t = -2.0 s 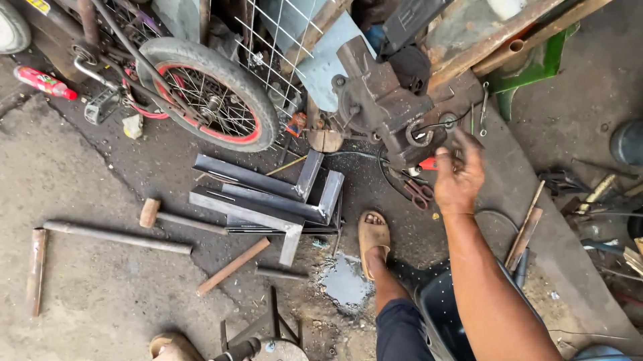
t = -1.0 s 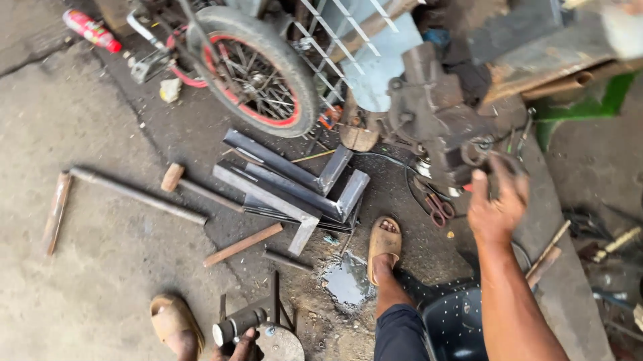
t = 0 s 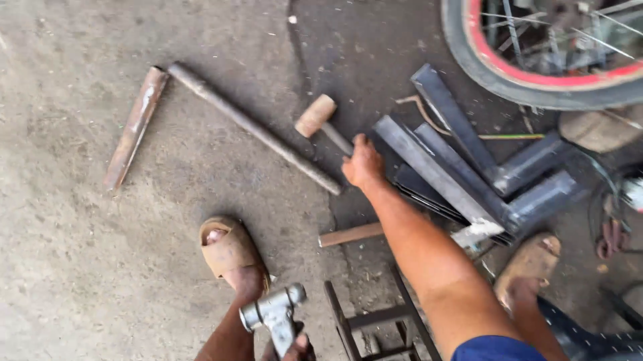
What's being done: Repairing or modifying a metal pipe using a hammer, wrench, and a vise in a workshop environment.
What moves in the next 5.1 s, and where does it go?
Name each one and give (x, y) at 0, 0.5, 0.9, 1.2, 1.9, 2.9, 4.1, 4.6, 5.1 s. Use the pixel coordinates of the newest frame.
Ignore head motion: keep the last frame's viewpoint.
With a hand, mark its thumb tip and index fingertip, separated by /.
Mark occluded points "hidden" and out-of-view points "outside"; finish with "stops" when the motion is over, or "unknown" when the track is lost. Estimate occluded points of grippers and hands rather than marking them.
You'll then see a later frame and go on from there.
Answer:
rusty small sledgehammer: (330, 131) outside outside outside outside outside outside outside outside
T-shaped silver metal pipe part with dark shaft: (407, 339) (508, 347) outside outside outside outside outside outside hidden
right hand: (344, 159)/(357, 143) outside outside outside outside outside outside outside outside

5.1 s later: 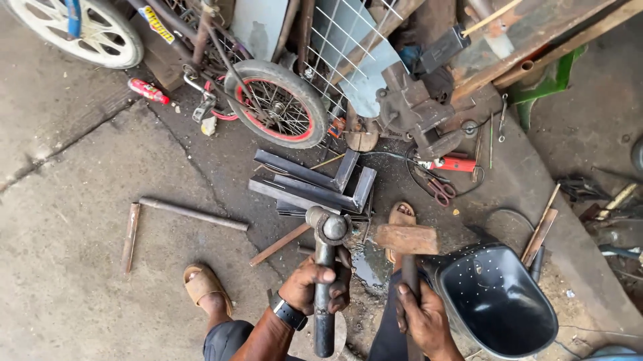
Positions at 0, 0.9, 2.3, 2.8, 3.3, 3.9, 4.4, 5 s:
rusty small sledgehammer: (409, 266) (396, 264) (379, 239) (415, 244) (407, 258) (396, 256) (407, 257) (391, 240)
T-shaped silver metal pipe part with dark shaft: (327, 251) (303, 253) (326, 282) (317, 254) (318, 242) (324, 241) (316, 246) (317, 256)
left hand: (334, 276)/(347, 263) (313, 261)/(318, 251) (332, 295)/(340, 284) (316, 251)/(330, 264) (319, 250)/(321, 234) (323, 247)/(319, 228) (318, 256)/(302, 239) (320, 274)/(303, 252)
right hand: (402, 288)/(394, 288) (390, 276)/(383, 265) (360, 263)/(364, 241) (404, 255)/(402, 239) (403, 277)/(400, 252) (398, 276)/(402, 246) (404, 277)/(400, 266) (389, 268)/(387, 243)

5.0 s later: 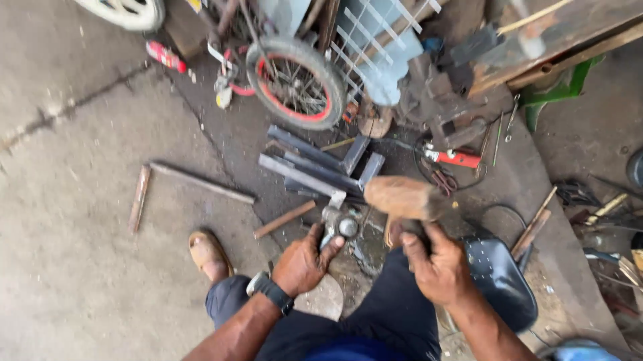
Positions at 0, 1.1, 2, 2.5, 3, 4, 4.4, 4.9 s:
rusty small sledgehammer: (410, 221) (403, 242) (463, 261) (485, 260) (475, 211) (488, 176) (520, 174) (527, 129)
T-shaped silver metal pipe part with dark shaft: (337, 231) (344, 223) (388, 174) (443, 125) (451, 130) (458, 128) stops
left hand: (342, 246)/(322, 227) (344, 238)/(333, 217) (390, 196)/(383, 173) (420, 145)/(433, 119) (423, 139)/(437, 121) (431, 145)/(437, 128) stops
right hand: (407, 245)/(405, 224) (405, 262)/(403, 242) (459, 268)/(449, 273) (480, 265)/(473, 264) (473, 210)/(466, 209) (497, 174)/(477, 181) (509, 180)/(509, 174) (512, 139)/(513, 132)

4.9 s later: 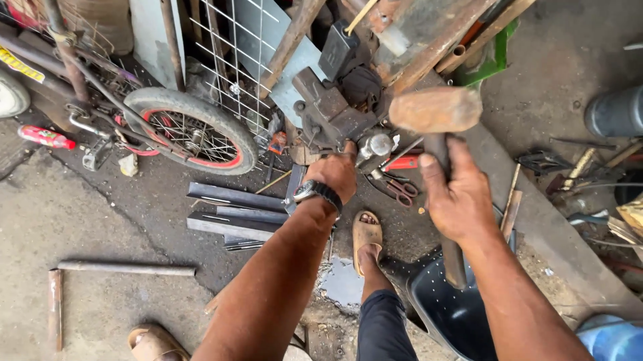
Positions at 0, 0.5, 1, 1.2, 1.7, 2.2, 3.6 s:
rusty small sledgehammer: (437, 145) (395, 152) (444, 248) (441, 285) (394, 325) outside (291, 349)
T-shaped silver metal pipe part with dark shaft: (370, 149) (362, 156) (378, 162) (353, 201) (271, 321) outside outside
left hand: (344, 182)/(350, 154) (344, 184)/(350, 153) (349, 192)/(370, 150) (364, 226)/(364, 200) (287, 328)/(278, 329) outside outside
right hand: (421, 164)/(423, 150) (393, 170)/(397, 154) (437, 260)/(431, 261) (433, 293)/(428, 286) (388, 343)/(384, 344) outside outside/(283, 331)

